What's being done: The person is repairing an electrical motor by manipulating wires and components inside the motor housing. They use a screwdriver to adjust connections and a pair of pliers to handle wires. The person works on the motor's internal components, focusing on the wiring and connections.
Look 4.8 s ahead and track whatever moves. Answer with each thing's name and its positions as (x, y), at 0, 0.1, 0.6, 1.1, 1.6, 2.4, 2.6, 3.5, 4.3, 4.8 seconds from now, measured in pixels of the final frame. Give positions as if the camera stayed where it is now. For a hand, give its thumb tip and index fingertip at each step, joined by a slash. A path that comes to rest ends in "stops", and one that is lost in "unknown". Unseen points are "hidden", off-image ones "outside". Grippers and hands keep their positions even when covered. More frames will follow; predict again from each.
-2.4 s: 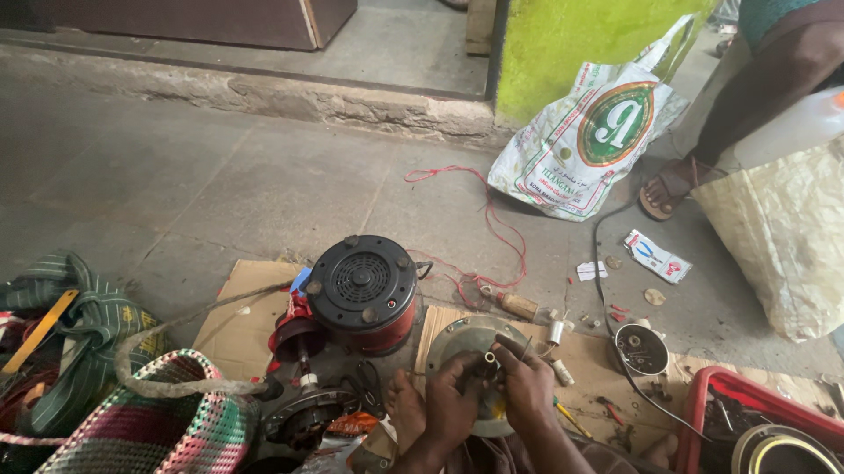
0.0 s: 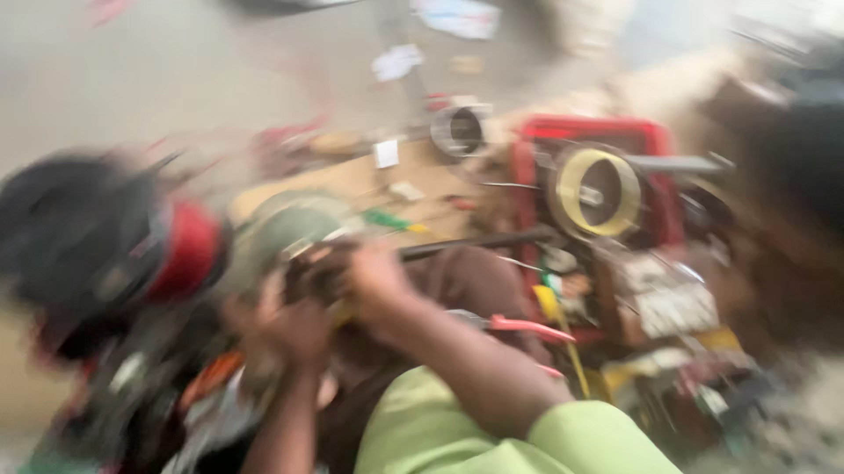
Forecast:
round grey-green fan motor: (293, 250) (280, 247) (322, 237) (322, 235) (324, 238) (324, 238) (324, 240) (295, 246) (279, 244) (281, 245)
yellow-handled screwdriver: hidden hidden (365, 283) (373, 273) (377, 255) (369, 275) (375, 270) hidden hidden hidden
left hand: (306, 274)/(299, 260) (291, 277)/(272, 261) (322, 260)/(309, 244) (327, 258)/(313, 241) (327, 258)/(312, 245) (325, 258)/(315, 241) (328, 259)/(317, 242) (305, 278)/(289, 265) (257, 228)/(253, 228) (248, 226)/(245, 235)
right hand: (330, 290)/(308, 262) (304, 275)/(294, 253) (338, 248)/(332, 238) (346, 242)/(339, 230) (339, 233)/(326, 229) (346, 238)/(339, 223) (345, 234)/(336, 225) (327, 263)/(309, 239) (260, 251)/(252, 242) (262, 253)/(265, 244)

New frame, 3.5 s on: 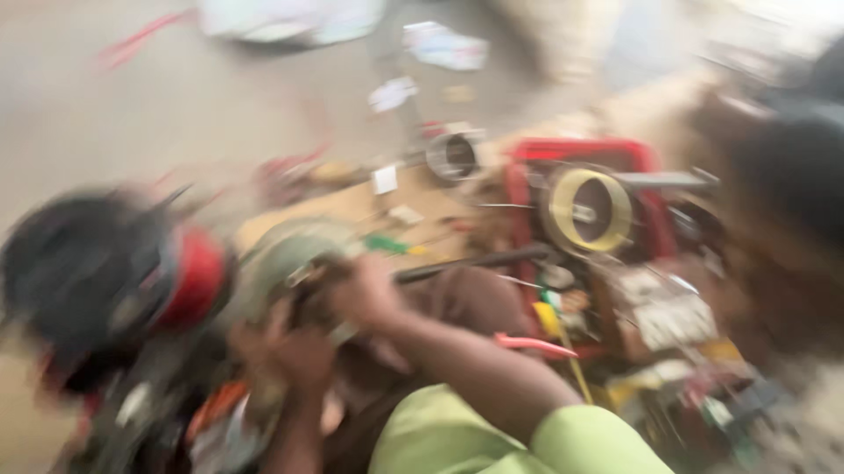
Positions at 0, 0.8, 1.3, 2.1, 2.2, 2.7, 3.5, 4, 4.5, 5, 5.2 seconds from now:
yellow-handled screwdriver: hidden hidden hidden hidden hidden hidden hidden (322, 313) (332, 317) (324, 300) (312, 295)
left hand: (308, 303)/(292, 291) (260, 256)/(257, 256) (251, 254)/(248, 263) (242, 249)/(244, 253) (241, 250)/(243, 253) (249, 269)/(250, 260) (261, 267)/(258, 264) (275, 255)/(273, 253) (276, 268)/(275, 263) (266, 270)/(261, 267) (259, 268)/(250, 268)
right hand: (329, 288)/(312, 265) (264, 278)/(256, 270) (265, 280)/(268, 271) (258, 286)/(256, 278) (258, 285)/(255, 275) (266, 285)/(270, 279) (279, 297)/(279, 289) (291, 288)/(283, 276) (292, 292)/(281, 277) (285, 295)/(278, 277) (276, 294)/(275, 268)

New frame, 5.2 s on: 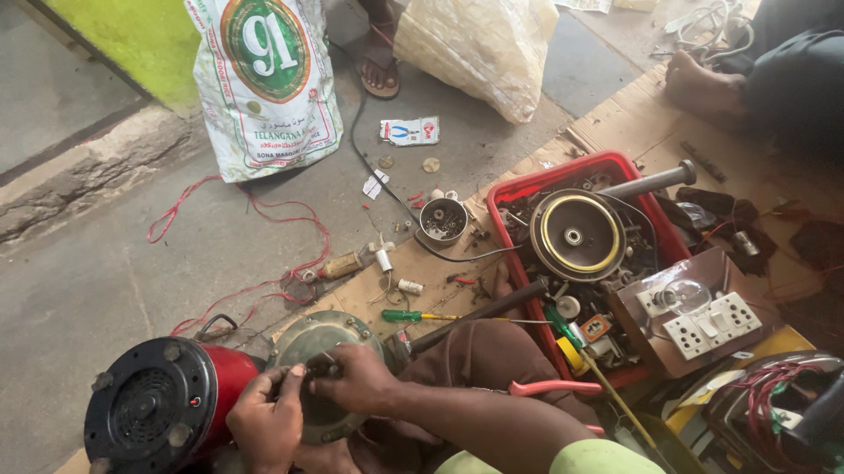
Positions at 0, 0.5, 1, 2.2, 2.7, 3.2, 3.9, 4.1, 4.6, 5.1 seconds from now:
round grey-green fan motor: (327, 373) (326, 375) (344, 360) (345, 357) (347, 355) (337, 358) (318, 372) stops
yellow-handled screwdriver: (346, 382) (372, 373) (398, 365) (377, 340) (434, 324) (393, 351) (339, 387) (339, 381) (358, 352) (316, 368)
thin yellowish wire: hidden hidden (333, 345) (352, 369) (347, 377) (341, 363) (314, 385) (317, 385) (324, 382) (325, 396)
left hand: (296, 367)/(289, 369) (291, 363)/(282, 367) (332, 354)/(333, 343) (331, 358)/(321, 342) (345, 352)/(334, 336) (332, 352)/(316, 341) (303, 397)/(304, 383) (318, 388)/(316, 373) (324, 391)/(327, 381) (321, 391)/(316, 380)
right hand: (312, 389)/(308, 364) (296, 382)/(305, 368) (358, 358)/(349, 339) (338, 345)/(335, 336) (399, 287)/(397, 289) (394, 367)/(388, 335) (324, 402)/(335, 392) (324, 392)/(327, 377) (331, 377)/(340, 368) (307, 387)/(302, 369)

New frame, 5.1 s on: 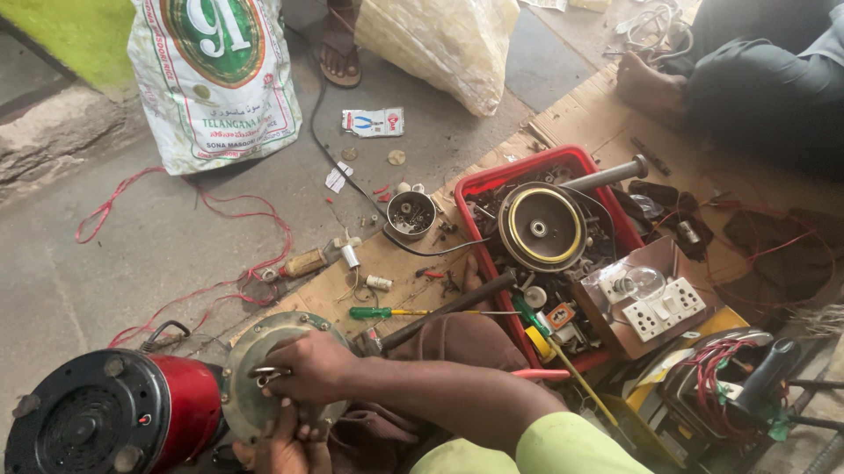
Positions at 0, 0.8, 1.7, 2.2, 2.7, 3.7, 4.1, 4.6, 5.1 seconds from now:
round grey-green fan motor: (286, 377) (289, 377) (297, 373) (313, 356) (311, 361) (316, 356) (307, 364) (293, 369) (314, 354)
yellow-handled screwdriver: (280, 373) (303, 366) (317, 359) (353, 314) (362, 300) (393, 295) (405, 294) stops
thin yellowish wire: (290, 402) (293, 406) (295, 361) (332, 342) (324, 327) (342, 337) (338, 342) (335, 348) (331, 354)
left hand: (285, 396)/(279, 384) (300, 427)/(243, 440) (290, 377)/(280, 359) (327, 351)/(304, 344) (330, 354)/(304, 342) (334, 366)/(304, 342) (327, 375)/(296, 349) (309, 383)/(279, 359) (329, 369)/(299, 344)
right hand: (271, 393)/(264, 375) (289, 392)/(281, 372) (306, 369)/(303, 359) (332, 331)/(331, 328) (337, 321)/(333, 315) (386, 308)/(379, 296) (318, 335)/(315, 320) (307, 351)/(302, 340) (345, 350)/(341, 344)

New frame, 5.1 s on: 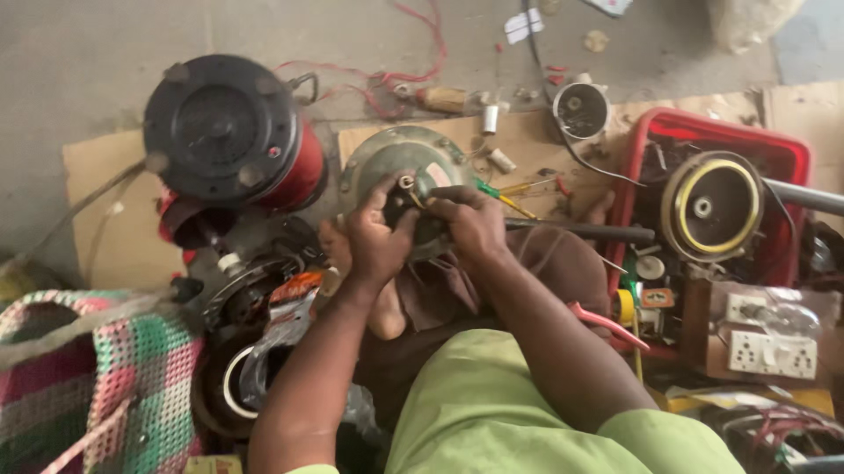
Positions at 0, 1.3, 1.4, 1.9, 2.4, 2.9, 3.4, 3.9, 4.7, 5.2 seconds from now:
thin yellowish wire: (418, 200) (422, 198) (423, 199) (422, 194) (420, 193) (421, 185) stops
right hand: (433, 204)/(430, 197) (436, 203)/(435, 196) (435, 202)/(434, 195) (437, 196)/(435, 187) (425, 189)/(428, 179) (426, 180)/(430, 173) (432, 188)/(433, 181) (433, 183)/(427, 176) (433, 174)/(430, 167) (436, 176)/(433, 175)

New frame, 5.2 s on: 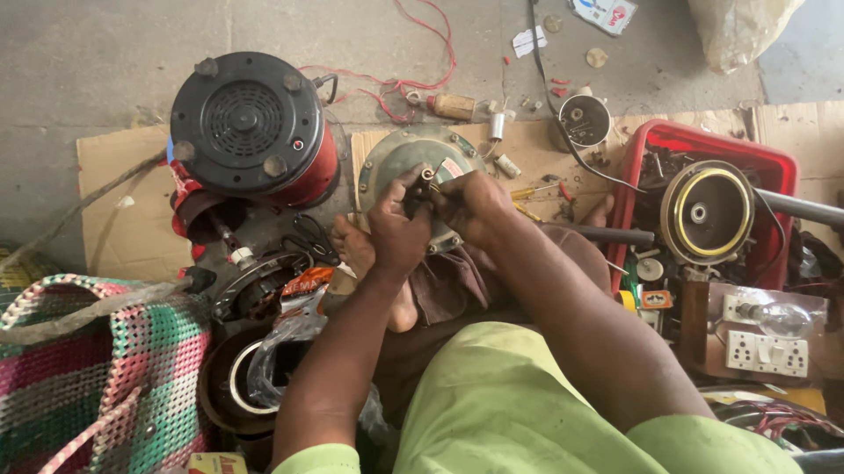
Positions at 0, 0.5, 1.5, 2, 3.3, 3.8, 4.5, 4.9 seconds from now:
round grey-green fan motor: (422, 188) (402, 189) (390, 185) (391, 189) (425, 189) stops
thin yellowish wire: (435, 188) hidden hidden (392, 185) (437, 186) (435, 185) hidden hidden
left hand: (429, 203)/(422, 168) (420, 210)/(407, 179) (388, 199)/(375, 168) (390, 201)/(382, 171) (431, 203)/(426, 165) stops
right hand: (444, 179)/(440, 178) (435, 211)/(435, 208) (396, 169)/(398, 166) (401, 174)/(403, 174) (441, 188)/(437, 180) (436, 184)/(428, 175) (442, 191)/(442, 181) (434, 193)/(437, 183)

